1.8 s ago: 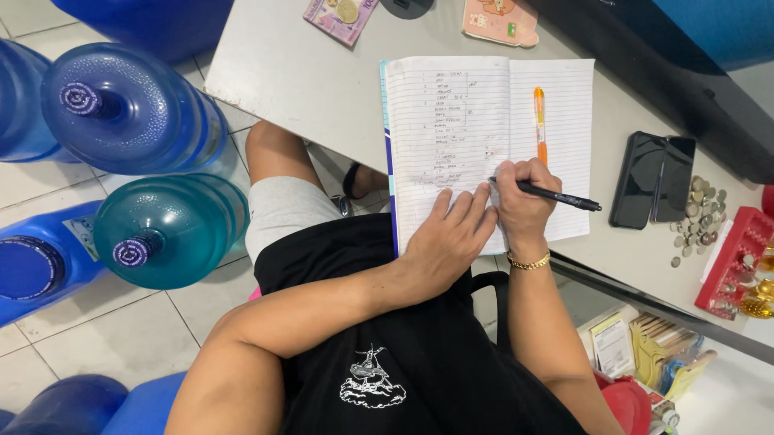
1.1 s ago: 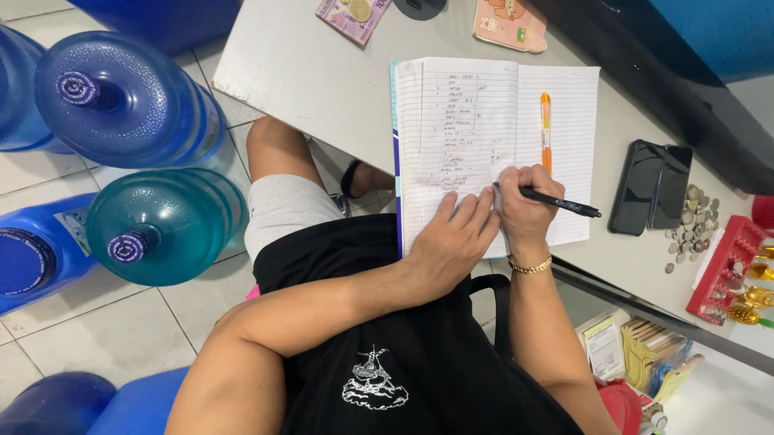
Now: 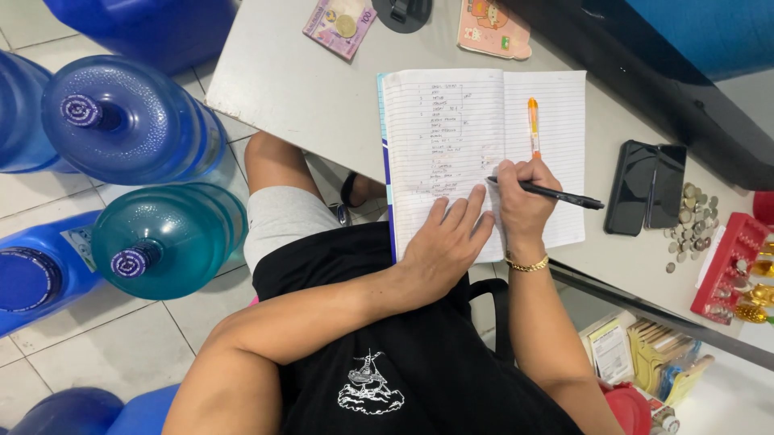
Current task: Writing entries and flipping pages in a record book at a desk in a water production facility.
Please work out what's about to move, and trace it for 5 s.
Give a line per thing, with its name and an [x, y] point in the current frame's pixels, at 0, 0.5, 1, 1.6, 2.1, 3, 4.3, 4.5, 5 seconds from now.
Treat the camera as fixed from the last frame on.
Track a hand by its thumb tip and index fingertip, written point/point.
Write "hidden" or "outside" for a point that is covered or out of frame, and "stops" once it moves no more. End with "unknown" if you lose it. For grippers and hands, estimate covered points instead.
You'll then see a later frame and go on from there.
left hand: [470, 233]/[489, 214] [468, 232]/[486, 213] [470, 230]/[485, 214] [468, 230]/[487, 214] [468, 233]/[487, 212] [456, 260]/[484, 216] stops
right hand: [504, 162]/[514, 189] [499, 168]/[506, 194] [502, 168]/[508, 193] [507, 161]/[514, 185] [508, 155]/[514, 171] [510, 162]/[522, 170] [503, 159]/[513, 185] stops

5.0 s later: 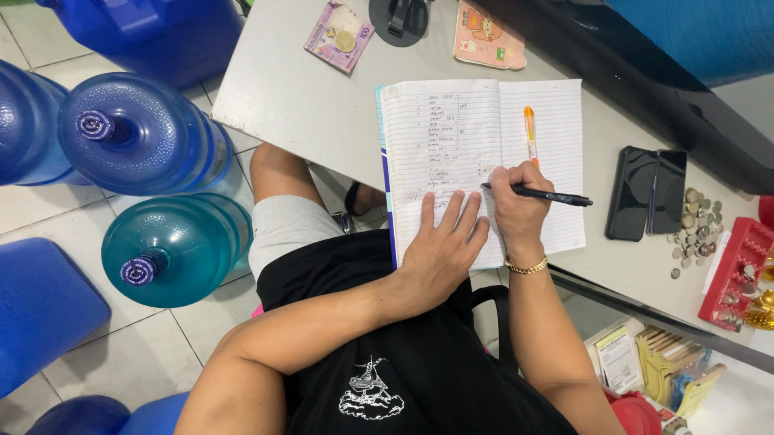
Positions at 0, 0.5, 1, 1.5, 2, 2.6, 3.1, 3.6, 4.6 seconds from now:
black ballpoint pen: [538, 193] [536, 198] [537, 197] [544, 187] [542, 187] [534, 191] [537, 191] [559, 174] [541, 157]
left hand: [456, 267]/[482, 222] [457, 259]/[483, 221] [456, 269]/[482, 221] [456, 266]/[482, 220] [458, 260]/[482, 220] [462, 253]/[481, 220] [460, 259]/[481, 220] [491, 260]/[485, 201] [495, 247]/[494, 189]
right hand: [500, 168]/[508, 191] [502, 170]/[510, 196] [503, 168]/[509, 194] [506, 161]/[512, 184] [503, 163]/[509, 183] [499, 165]/[506, 191] [504, 163]/[509, 187] [517, 137]/[526, 149] [502, 133]/[508, 155]

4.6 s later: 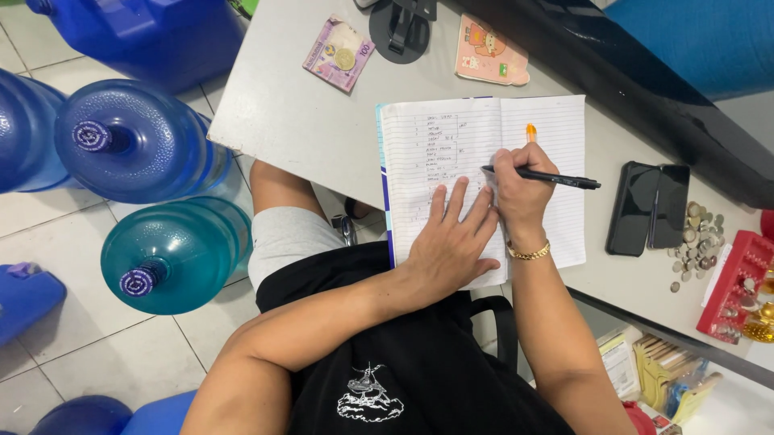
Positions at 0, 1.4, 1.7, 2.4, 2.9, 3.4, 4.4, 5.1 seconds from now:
left hand: [493, 266]/[494, 209] [493, 264]/[491, 205] [493, 262]/[491, 205] [494, 257]/[490, 204] [495, 258]/[489, 207] [497, 258]/[490, 207] [503, 254]/[482, 196] [506, 256]/[485, 197]
right hand: [503, 150]/[509, 173] [504, 154]/[509, 179] [503, 155]/[508, 181] [504, 149]/[508, 172] [505, 149]/[508, 173] [506, 147]/[510, 169] [502, 147]/[505, 171] [506, 127]/[513, 136]

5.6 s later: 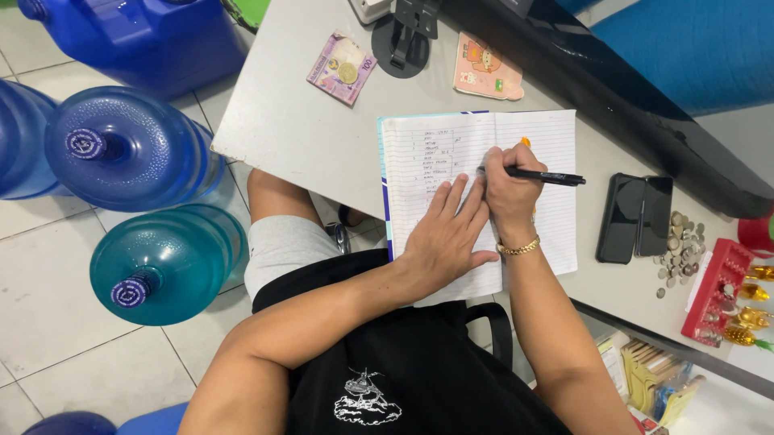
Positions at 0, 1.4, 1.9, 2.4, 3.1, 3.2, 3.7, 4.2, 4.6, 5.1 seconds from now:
black ballpoint pen: [532, 175] [519, 146] [519, 129] [519, 115] [540, 185] [537, 178] [532, 183] [530, 181] [532, 180] [541, 166]
left hand: [500, 261]/[482, 202] [516, 260]/[498, 202] [509, 226]/[505, 187] [511, 227]/[504, 188] [501, 261]/[481, 208] [500, 258]/[481, 205] stops
right hand: [497, 148]/[502, 174] [520, 141]/[516, 143] unknown

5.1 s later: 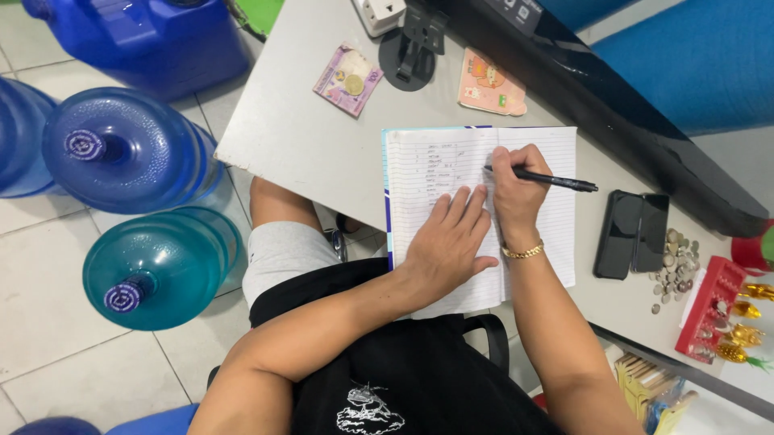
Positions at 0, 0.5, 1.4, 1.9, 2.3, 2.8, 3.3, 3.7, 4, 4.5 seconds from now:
left hand: [496, 263]/[482, 211] [498, 261]/[480, 210] [499, 262]/[481, 212] [498, 261]/[481, 211] [498, 261]/[481, 211] [498, 261]/[480, 212] [498, 261]/[479, 212] [498, 261]/[479, 211] [499, 261]/[480, 212] [497, 233]/[487, 195]
right hand: [502, 147]/[506, 171] [497, 155]/[502, 181] [499, 156]/[502, 183] [498, 149]/[502, 176] [498, 152]/[502, 178] [499, 142]/[502, 168] [498, 146]/[502, 171] [502, 146]/[506, 171] [502, 146]/[505, 171] [511, 134]/[523, 141]

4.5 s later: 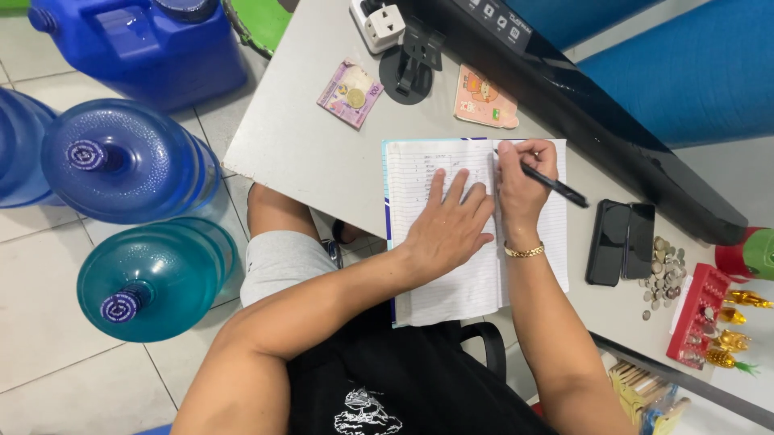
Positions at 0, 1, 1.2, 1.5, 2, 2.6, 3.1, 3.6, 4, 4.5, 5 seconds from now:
black ballpoint pen: [543, 179] [529, 179] [526, 180] [525, 179] [528, 181] [531, 175] [531, 177] [526, 175] [532, 169] stops
right hand: [505, 143]/[517, 150] [495, 153]/[500, 175] [494, 152]/[498, 175] [494, 153]/[498, 177] [497, 153]/[500, 177] [497, 146]/[500, 170] [501, 145]/[505, 171] [495, 147]/[498, 171] stops

